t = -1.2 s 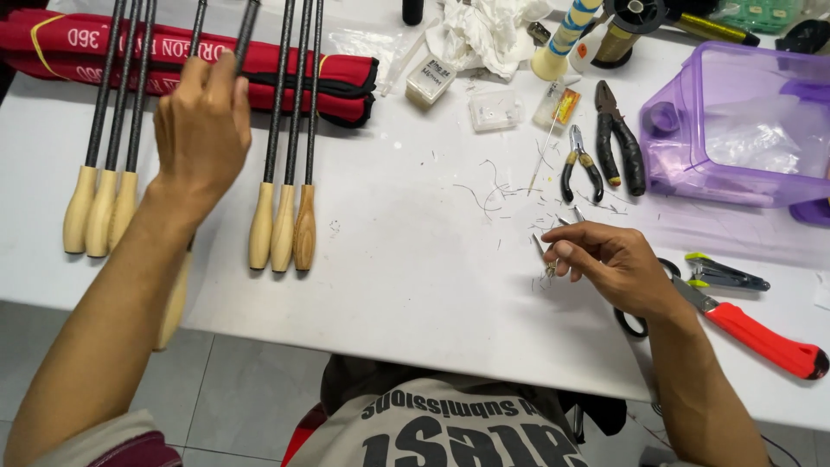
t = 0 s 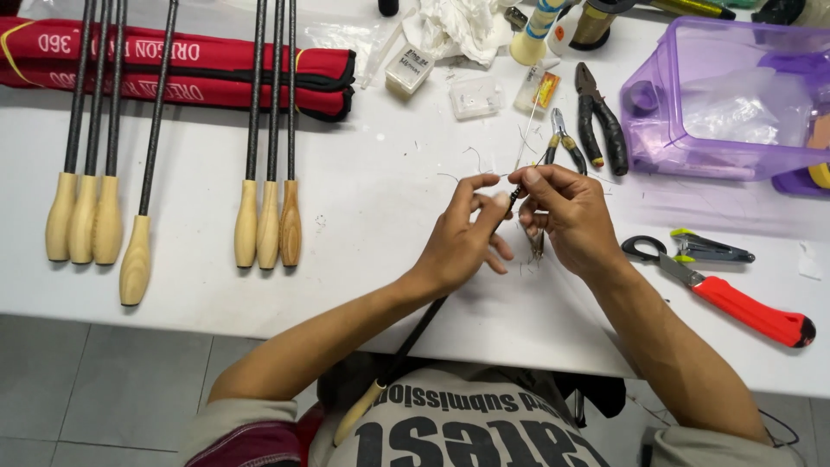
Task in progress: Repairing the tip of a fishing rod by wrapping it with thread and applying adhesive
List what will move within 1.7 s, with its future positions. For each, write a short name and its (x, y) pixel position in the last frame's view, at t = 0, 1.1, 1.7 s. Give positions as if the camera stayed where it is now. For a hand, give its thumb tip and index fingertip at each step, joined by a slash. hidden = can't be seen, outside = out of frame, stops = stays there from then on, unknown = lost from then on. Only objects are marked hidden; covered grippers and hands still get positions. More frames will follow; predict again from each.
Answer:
small metal clippers: (537, 241) (543, 213) (570, 193)
left hand: (505, 195)/(499, 182) (508, 185)/(519, 184) (517, 203)/(531, 197)
right hand: (529, 169)/(513, 177) (526, 227)/(535, 233) (576, 214)/(609, 179)

